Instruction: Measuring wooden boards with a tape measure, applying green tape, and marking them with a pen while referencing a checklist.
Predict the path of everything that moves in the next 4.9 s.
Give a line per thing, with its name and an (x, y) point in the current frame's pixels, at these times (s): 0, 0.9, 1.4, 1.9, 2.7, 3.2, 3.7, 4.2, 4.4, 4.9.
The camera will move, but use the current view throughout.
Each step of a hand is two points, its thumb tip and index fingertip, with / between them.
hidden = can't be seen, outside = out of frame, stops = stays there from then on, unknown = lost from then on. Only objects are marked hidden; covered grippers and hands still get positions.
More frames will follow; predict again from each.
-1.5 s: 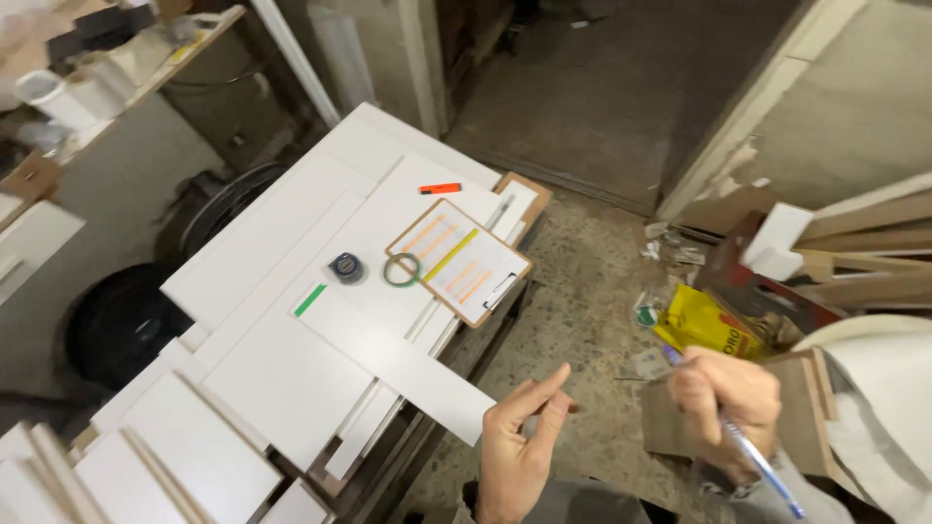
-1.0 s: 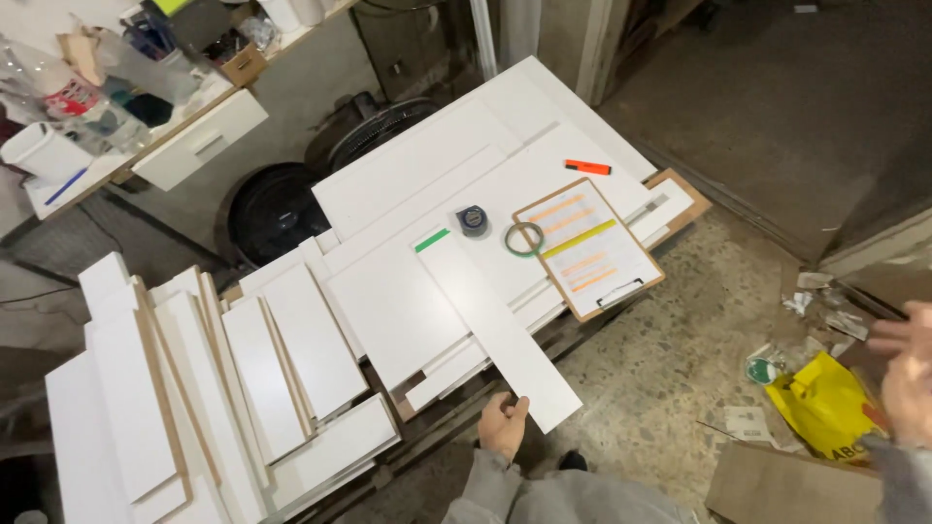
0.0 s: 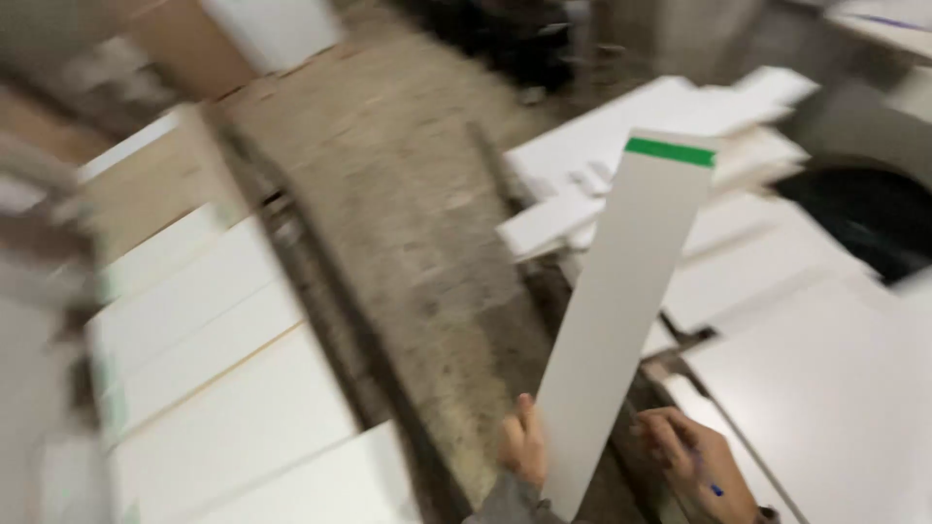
narrow white board with green tape: (619, 320) outside (233, 449) (218, 436) (223, 423) (223, 423) (223, 423) hidden hidden hidden
blue ballpoint pen: (706, 476) (476, 383) hidden hidden (315, 405) (376, 436) (351, 519) outside outside outside
large white panel with green tape: (313, 488) (313, 488) (313, 488) (313, 488) outside outside outside hidden hidden hidden
left hand: (530, 396)/(534, 439) outside (273, 443)/(314, 434) (286, 417)/(301, 431) outside outside outside outside outside outside
right hand: (664, 422)/(653, 430) (454, 404)/(463, 402) unknown

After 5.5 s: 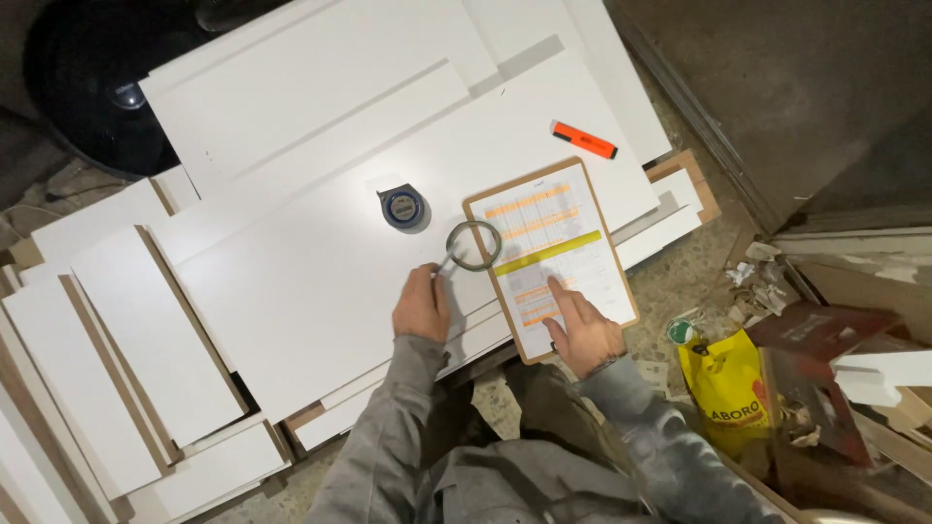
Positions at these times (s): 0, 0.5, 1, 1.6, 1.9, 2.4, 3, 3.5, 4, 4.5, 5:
blue ballpoint pen: (446, 259) (634, 292) (623, 268) (622, 267) (622, 266) (622, 264) (594, 237) (543, 238) stops
left hand: (441, 281)/(438, 270) (537, 303)/(528, 277) (548, 298)/(536, 265) (547, 298)/(538, 264) (548, 297)/(539, 264) (547, 297)/(538, 264) (547, 292)/(537, 259) (429, 396)/(417, 378) (199, 441)/(194, 450) (141, 466)/(158, 463) outside
right hand: (544, 325)/(548, 281) (599, 267)/(592, 256) (581, 249)/(581, 242) (576, 247)/(578, 242) (576, 245)/(578, 242) (575, 245)/(577, 242) (568, 260)/(577, 265) (541, 306)/(567, 303) (487, 344)/(507, 338) (285, 462)/(320, 446) (234, 487)/(269, 471)

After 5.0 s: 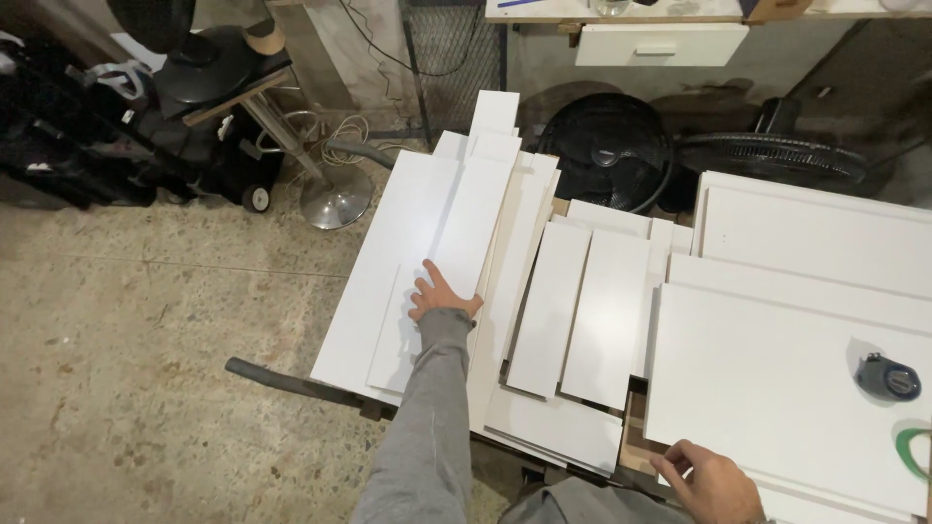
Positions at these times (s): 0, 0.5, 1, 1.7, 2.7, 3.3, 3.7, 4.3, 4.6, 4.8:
long plain white board: (475, 226) (477, 259) (697, 344) (715, 353) outside outside outside outside outside outside
shorter plain white board: (476, 270) (522, 187) (766, 257) (791, 379) hidden hidden hidden hidden hidden hidden
left hand: (481, 300)/(426, 260) (477, 343)/(421, 302) (695, 420)/(632, 365) (701, 464)/(646, 406) outside outside outside outside outside outside
right hand: (656, 458)/(674, 469) (614, 443)/(620, 441) (691, 433)/(693, 417) (747, 473)/(777, 420) outside outside outside outside outside outside

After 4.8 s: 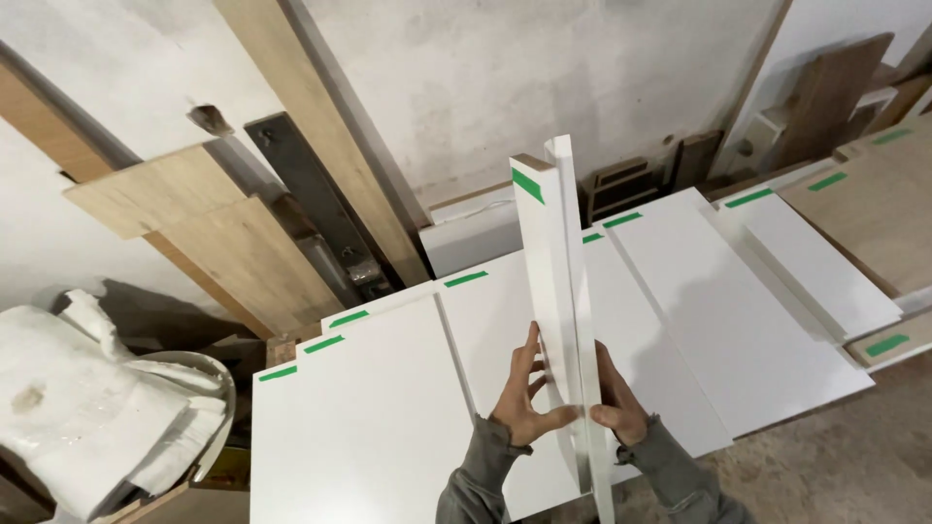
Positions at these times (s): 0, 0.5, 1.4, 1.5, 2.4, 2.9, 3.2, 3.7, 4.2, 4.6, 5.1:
narrow white board with green tape: (550, 306) (559, 367) (539, 352) (537, 353) (524, 362) (524, 349) (518, 332) (490, 341) (500, 333) (504, 335) (521, 349)
long plain white board: (582, 313) (600, 350) (565, 350) (564, 353) (570, 350) (682, 345) (647, 382) (616, 385) (579, 385) (566, 379) (575, 389)
left hand: (571, 414)/(530, 325) (558, 438)/(542, 345) (561, 425)/(531, 332) (559, 423)/(530, 333) (556, 424)/(515, 343) (565, 395)/(489, 348) (511, 360)/(500, 351) (484, 355)/(482, 346) (489, 360)/(497, 360) (500, 376)/(509, 368) (512, 402)/(525, 391)
right hand: (598, 405)/(579, 335) (568, 434)/(555, 394) (553, 426)/(536, 320) (550, 424)/(535, 316) (562, 409)/(555, 325) (716, 339)/(704, 332) (688, 364)/(676, 346) (648, 366)/(633, 345) (612, 360)/(600, 355) (592, 354)/(582, 336) (604, 371)/(603, 324)

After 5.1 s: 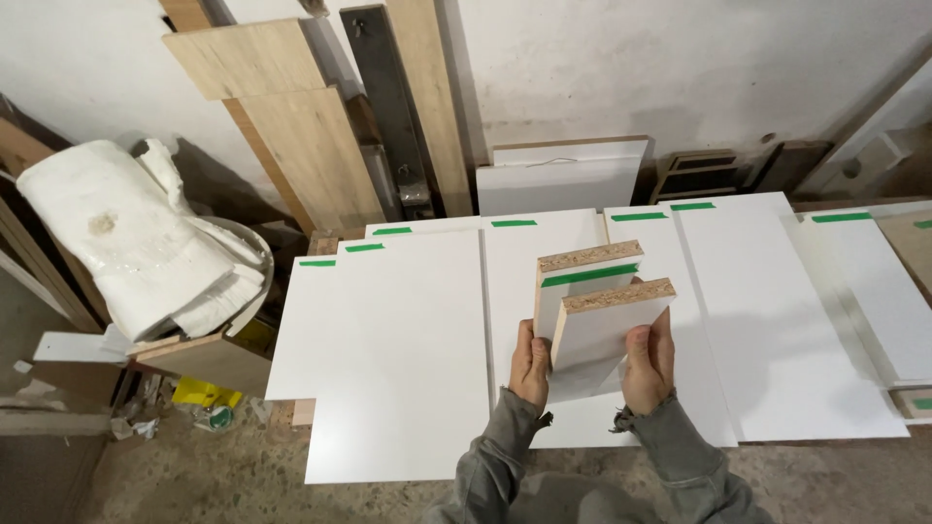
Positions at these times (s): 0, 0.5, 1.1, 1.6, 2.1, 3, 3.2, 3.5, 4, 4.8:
narrow white board with green tape: (561, 288) (448, 343) outside outside outside outside outside outside outside outside
long plain white board: (604, 338) (516, 351) outside outside outside outside outside outside outside outside
left hand: (538, 334)/(551, 330) (450, 399)/(470, 375) outside outside outside outside outside outside outside unknown
right hand: (641, 327)/(652, 285) (539, 323)/(527, 278) outside outside outside outside outside outside outside outside

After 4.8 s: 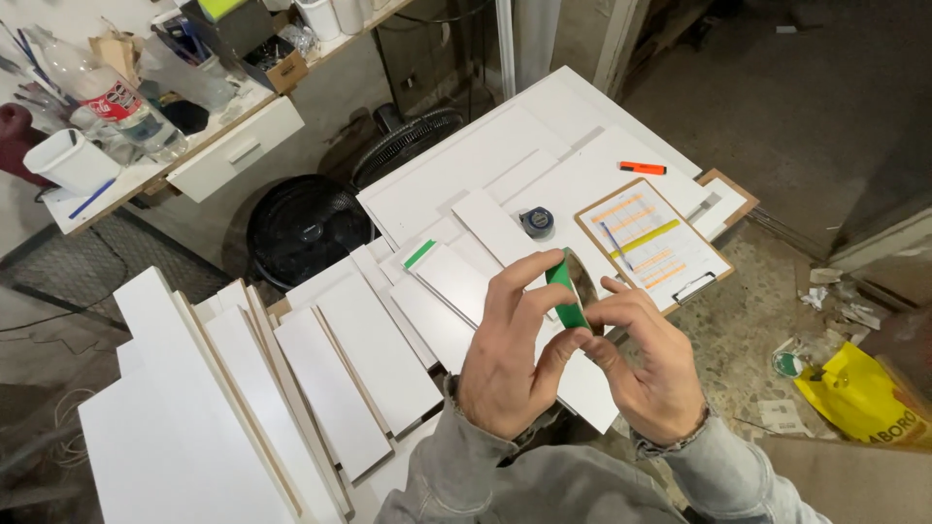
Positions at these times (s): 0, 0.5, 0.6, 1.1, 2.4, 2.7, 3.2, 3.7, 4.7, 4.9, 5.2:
roll of green tape: (577, 291) (590, 301) (589, 300) (571, 284) (556, 261) (549, 259) (547, 250) (536, 257) (536, 259) (524, 252) (514, 253)
left hand: (586, 333)/(570, 295) (594, 339)/(580, 311) (593, 338)/(580, 306) (565, 319)/(559, 288) (548, 295)/(537, 261) (538, 293)/(533, 258) (535, 282)/(520, 243) (500, 272)/(503, 254) (492, 267)/(494, 252) (474, 264)/(476, 235) (484, 273)/(474, 243)
right hand: (581, 337)/(588, 321) (591, 352)/(599, 332) (588, 351)/(597, 331) (570, 335)/(577, 314) (554, 309)/(561, 288) (546, 305)/(551, 284) (546, 299)/(553, 276) (541, 305)/(543, 276) (544, 302)/(538, 282) (547, 290)/(540, 270) (533, 293)/(527, 272)

